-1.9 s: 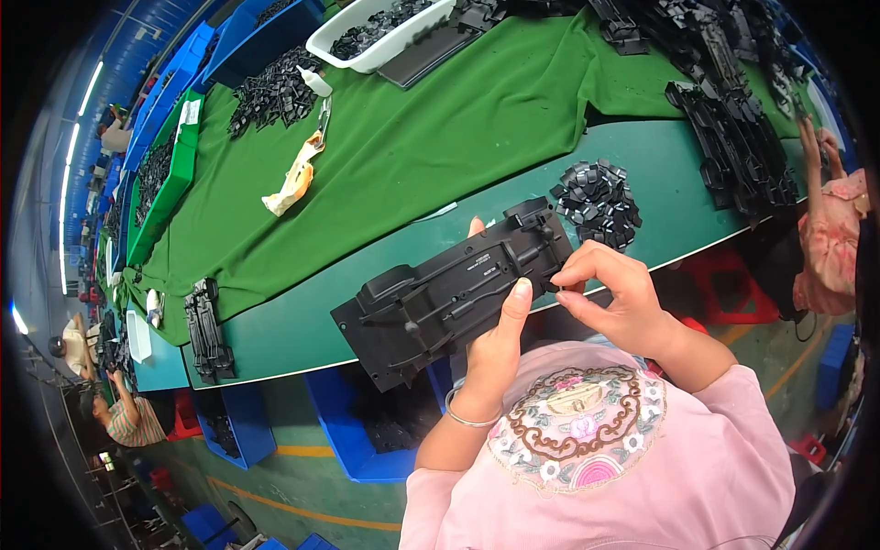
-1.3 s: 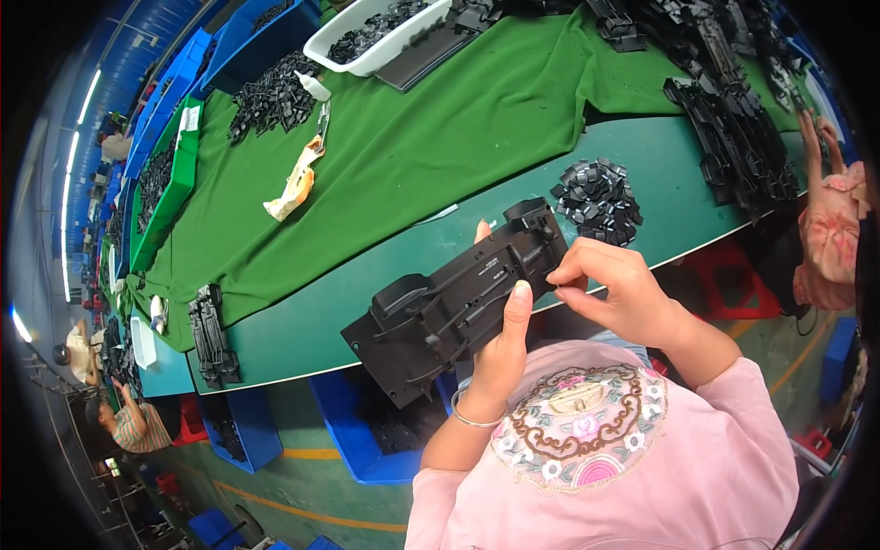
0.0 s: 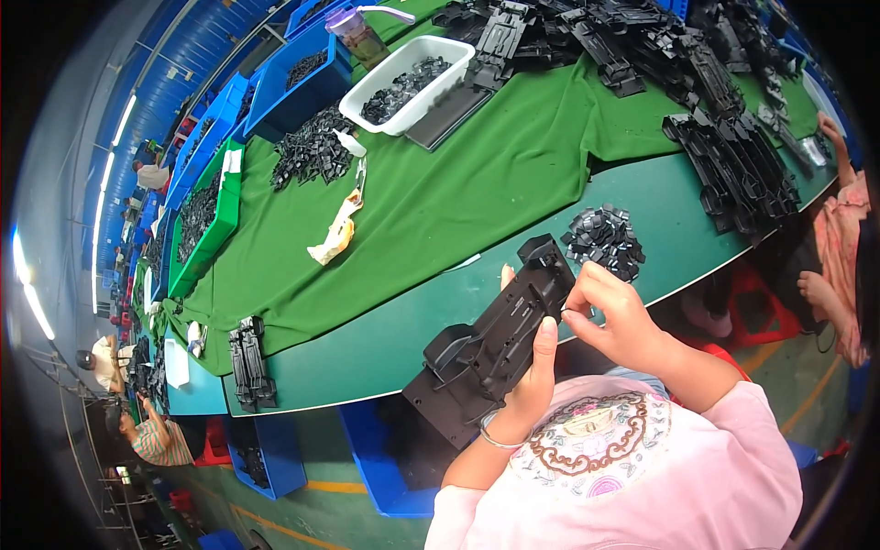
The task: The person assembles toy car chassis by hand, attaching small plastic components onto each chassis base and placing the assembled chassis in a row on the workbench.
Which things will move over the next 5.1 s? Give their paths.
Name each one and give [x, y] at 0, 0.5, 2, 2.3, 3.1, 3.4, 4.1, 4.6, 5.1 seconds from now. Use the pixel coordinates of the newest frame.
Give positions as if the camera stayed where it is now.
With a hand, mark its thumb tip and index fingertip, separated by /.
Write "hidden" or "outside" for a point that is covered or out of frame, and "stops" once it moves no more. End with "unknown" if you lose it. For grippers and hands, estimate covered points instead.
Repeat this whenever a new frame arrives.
black toy car chassis: [492, 337] [493, 317] [466, 385] [466, 386] [508, 374] [510, 376] [297, 373] [285, 332] [271, 353]
left hand: [550, 322]/[515, 277] [546, 307]/[511, 260] [542, 400]/[497, 351] [556, 349]/[559, 329] [570, 347]/[569, 340] [572, 347]/[566, 348] [292, 346]/[301, 332] [277, 305]/[292, 296] [307, 323]/[307, 321]
right hand: [568, 318]/[577, 311] [587, 307]/[592, 289] [605, 290]/[577, 286] [595, 302]/[594, 267] [578, 291]/[584, 297] [573, 291]/[578, 295] [628, 247]/[620, 236] [632, 230]/[628, 218] [552, 104]/[550, 96]

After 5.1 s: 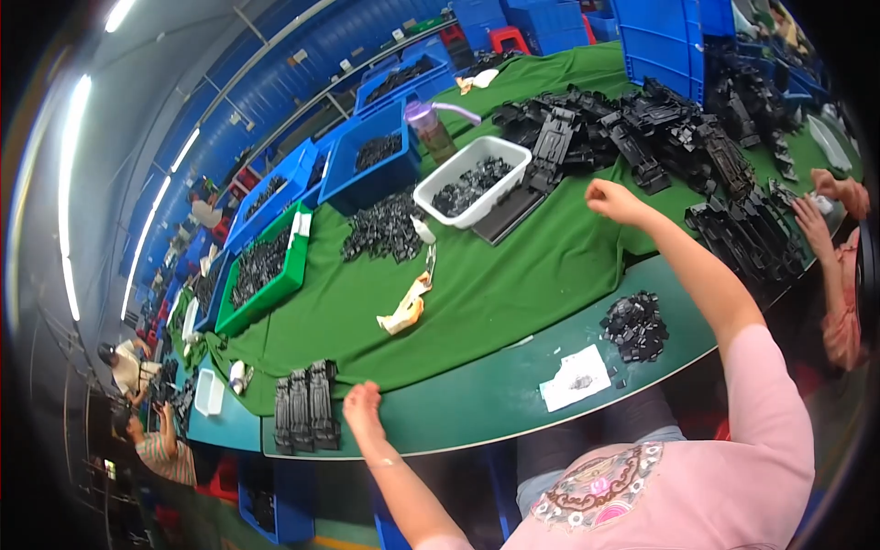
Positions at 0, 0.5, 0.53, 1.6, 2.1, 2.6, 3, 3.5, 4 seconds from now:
black toy car chassis: [551, 146] [552, 164] [553, 165] [590, 402] [517, 419] [511, 421] [507, 423] stops
left hand: [360, 387]/[359, 385] [392, 402]/[390, 402] [392, 402]/[390, 401] [531, 402]/[558, 382] [541, 431]/[525, 391] unknown
right hand: [590, 208]/[588, 200] [549, 174]/[548, 176] [552, 173]/[551, 175] [606, 361]/[584, 312] [590, 432]/[580, 417] [606, 329]/[605, 322] [607, 317]/[603, 313] [598, 377]/[591, 372] [592, 386]/[589, 378]

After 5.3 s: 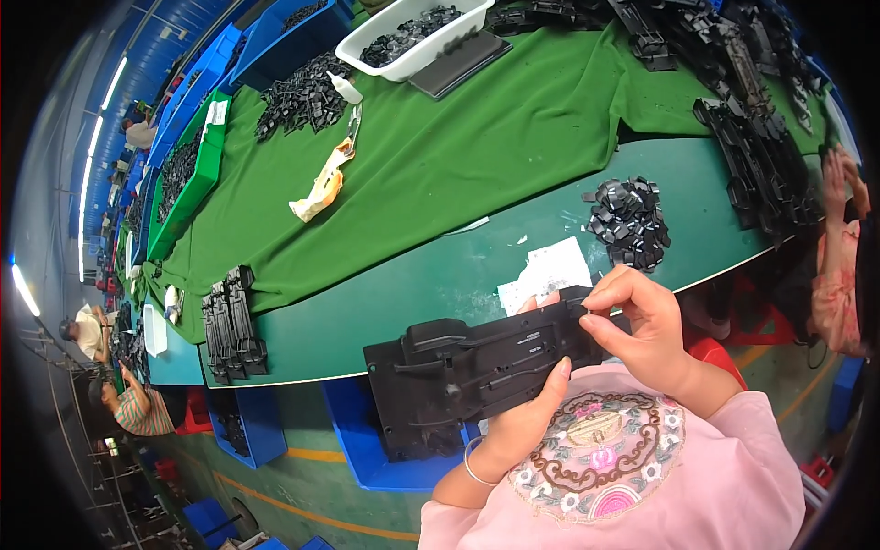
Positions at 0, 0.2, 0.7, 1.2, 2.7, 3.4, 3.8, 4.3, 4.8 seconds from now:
black toy car chassis: [484, 367] [480, 367] [489, 366] [496, 379] [419, 359] [449, 331] [449, 330] [449, 333] [453, 347]
small black plastic clip: hidden hidden hidden hidden [548, 284] [569, 307] [561, 321] [555, 317] [552, 318]
left hand: [569, 364]/[527, 299] [568, 363]/[521, 298] [572, 357]/[528, 294] [570, 362]/[535, 299] [475, 349]/[428, 310] [503, 323]/[464, 273] [517, 312]/[468, 262] [523, 311]/[470, 261] [537, 317]/[461, 263]
right hand: [587, 324]/[593, 308] [579, 320]/[587, 304] [579, 313]/[584, 298] [578, 316]/[583, 301] [567, 286]/[563, 278] [580, 309]/[571, 296] [569, 328]/[568, 310] [567, 326]/[565, 312] [565, 329]/[567, 317]

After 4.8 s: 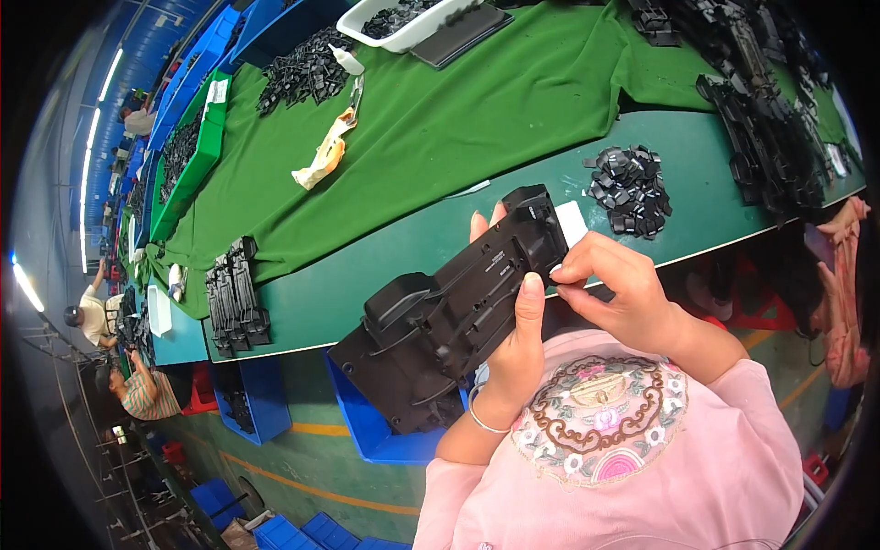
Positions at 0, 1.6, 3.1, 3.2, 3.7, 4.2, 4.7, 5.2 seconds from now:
black toy car chassis: [454, 305] hidden hidden [453, 307] [463, 318] [446, 321] [435, 324] [438, 324]

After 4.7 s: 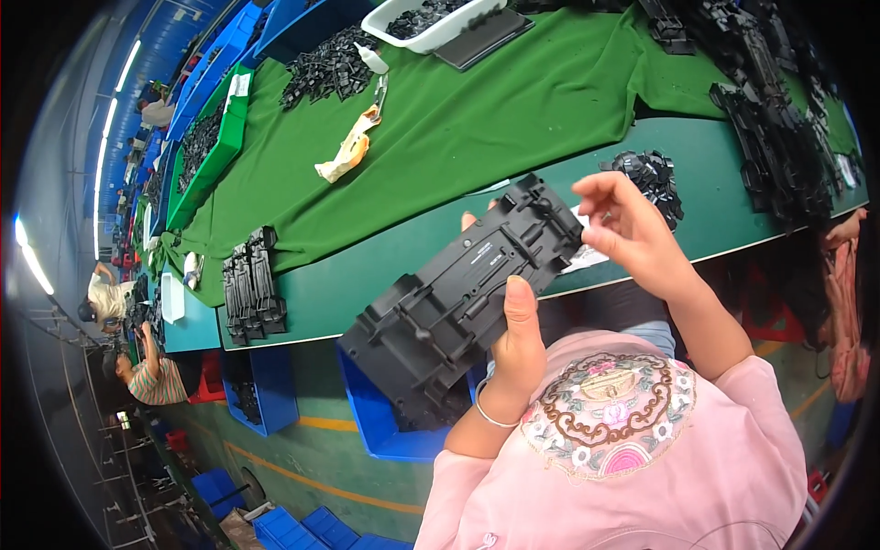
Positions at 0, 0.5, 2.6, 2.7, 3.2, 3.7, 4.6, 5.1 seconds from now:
black toy car chassis: [461, 293] [480, 286] [270, 274] [271, 257] [267, 274] stops
black toy car chassis: [668, 25] [668, 25] hidden hidden [588, 153] [640, 252] [481, 257] [449, 294]
left hand: [516, 280]/[464, 222] [452, 312]/[459, 250] [289, 290]/[258, 281] [291, 277]/[258, 267] [618, 256]/[590, 177] [603, 286]/[609, 281] [491, 262]/[477, 218] [466, 296]/[452, 259]
right hand: [583, 232]/[578, 193] [589, 191]/[560, 192] [674, 23]/[663, 22] [710, 37]/[692, 29] [622, 235]/[612, 201] [625, 226]/[619, 147] [621, 248]/[623, 232] [620, 254]/[625, 244]

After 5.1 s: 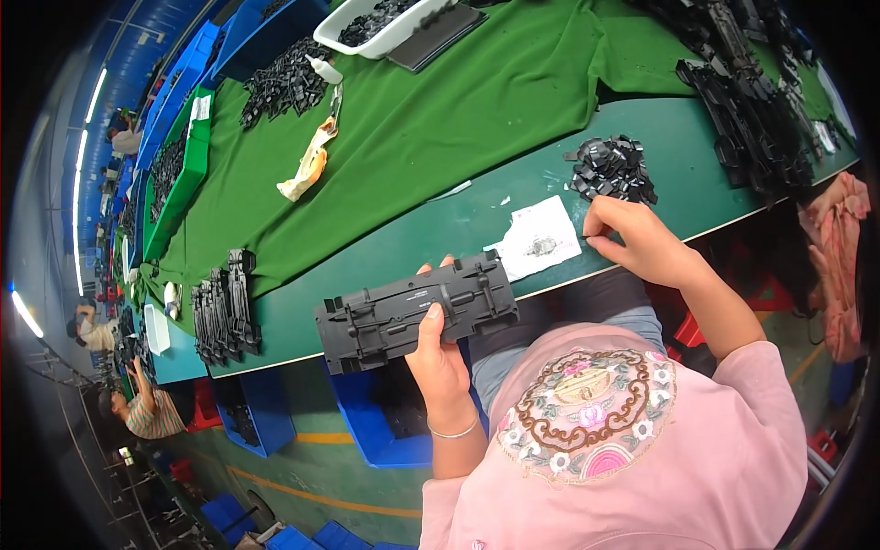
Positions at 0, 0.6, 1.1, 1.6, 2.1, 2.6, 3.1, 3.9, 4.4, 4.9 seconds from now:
black toy car chassis: [417, 312] [420, 323] [420, 326] [446, 312] [459, 315] [463, 317] [466, 318] [486, 326] [500, 332] [460, 314]
small black plastic clip: [584, 236] [539, 244] [550, 241] [564, 237] [561, 243] [555, 237] [549, 237] [558, 238] [557, 231] hidden
left hand: [439, 308]/[422, 270] [458, 314]/[433, 275] [461, 314]/[439, 276] [515, 298]/[492, 248] [549, 290]/[514, 236] [553, 288]/[516, 237] [544, 289]/[517, 237] [549, 289]/[531, 235] [558, 288]/[544, 236] [533, 289]/[503, 241]
right hand: [596, 248]/[600, 237] [560, 246]/[557, 237] [559, 244]/[554, 234] [572, 246]/[574, 226] [566, 257]/[574, 241] [560, 247]/[567, 232] [559, 246]/[563, 232] [569, 247]/[579, 230] [564, 238]/[574, 237] [556, 266]/[559, 231]

